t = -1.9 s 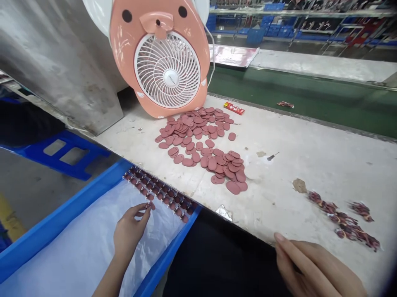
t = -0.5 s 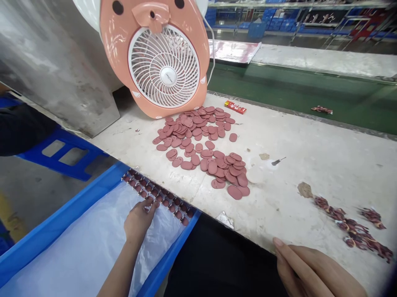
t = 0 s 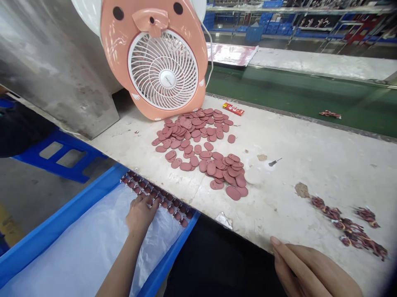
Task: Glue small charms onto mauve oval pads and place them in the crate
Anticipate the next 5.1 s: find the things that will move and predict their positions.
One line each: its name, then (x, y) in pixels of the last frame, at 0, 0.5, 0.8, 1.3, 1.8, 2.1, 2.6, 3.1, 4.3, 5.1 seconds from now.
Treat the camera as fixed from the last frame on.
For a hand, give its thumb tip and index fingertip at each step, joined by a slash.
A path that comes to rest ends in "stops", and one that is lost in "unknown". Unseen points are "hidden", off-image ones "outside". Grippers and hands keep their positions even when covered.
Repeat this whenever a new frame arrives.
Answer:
clear glue bottle: (256, 172) (256, 172) (256, 172) (256, 172) (256, 172) (256, 172) (256, 172) (256, 172) (256, 172) (311, 209)
left hand: (157, 199)/(153, 197) (157, 199)/(152, 197) (156, 201)/(151, 199) (161, 205)/(157, 205) (165, 208)/(163, 204) (168, 210)/(166, 209) (152, 208)/(147, 203) (151, 208)/(147, 206) (151, 199)/(148, 196) (231, 180)/(229, 171)
right hand: (277, 251)/(275, 246) (276, 251)/(275, 246) (274, 249)/(274, 245) (275, 252)/(273, 247) (274, 248)/(272, 244) (275, 250)/(274, 246) (276, 248)/(272, 246) (279, 249)/(277, 242) (298, 249)/(289, 239) (323, 212)/(300, 199)

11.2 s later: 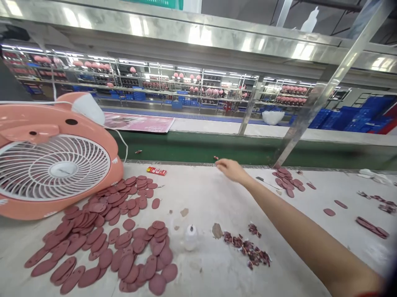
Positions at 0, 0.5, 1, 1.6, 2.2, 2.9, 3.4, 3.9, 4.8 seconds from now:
small red and white charm: (216, 158) (223, 153) outside outside outside outside outside outside outside
right hand: (213, 171)/(212, 168) (217, 152)/(219, 151) outside outside outside outside unknown

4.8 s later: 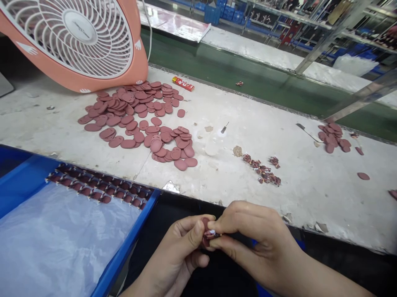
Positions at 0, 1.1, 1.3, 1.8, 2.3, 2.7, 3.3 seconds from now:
mauve oval pad: (207, 232) (200, 209) (195, 199) (102, 208) (105, 212) (105, 210) hidden
small red and white charm: (212, 234) (203, 213) (185, 212) (96, 212) (100, 215) (101, 214) hidden
left hand: (213, 223)/(215, 221) (188, 200)/(203, 206) (186, 218)/(182, 211) (105, 208)/(104, 210) (110, 205)/(106, 206) (112, 204)/(107, 205) (122, 194)/(117, 186)
right hand: (215, 239)/(209, 237) (209, 217)/(201, 209) (198, 213)/(190, 205) (216, 211)/(207, 206) (216, 197)/(210, 189) (217, 197)/(210, 190) (218, 167)/(236, 142)

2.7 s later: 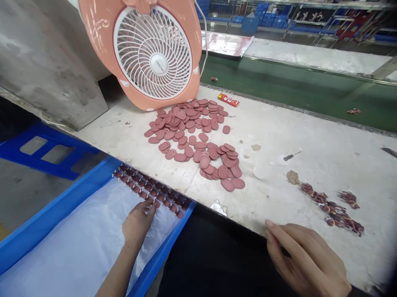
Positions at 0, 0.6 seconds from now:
left hand: (155, 204)/(151, 203) (174, 202)/(172, 194)
right hand: (270, 228)/(269, 222) (276, 196)/(303, 170)

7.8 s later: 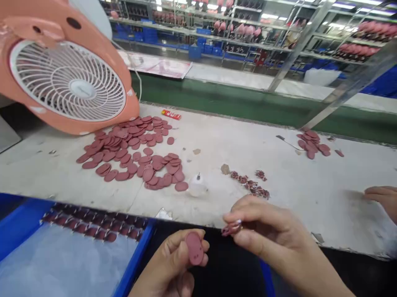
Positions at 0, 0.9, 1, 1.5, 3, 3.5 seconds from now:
mauve oval pad: (195, 248) (193, 257) (192, 255) (191, 254) (188, 256) (188, 249)
small red and white charm: (232, 229) (199, 256) (199, 254) (196, 256) (197, 275) (195, 261)
left hand: (191, 240)/(202, 237) (193, 246)/(202, 258) (192, 245)/(202, 257) (192, 242)/(201, 256) (189, 253)/(200, 258) (192, 244)/(201, 251)
right hand: (236, 233)/(229, 223) (207, 260)/(192, 258) (207, 259)/(192, 257) (205, 255)/(194, 261) (207, 268)/(194, 269) (204, 260)/(188, 263)

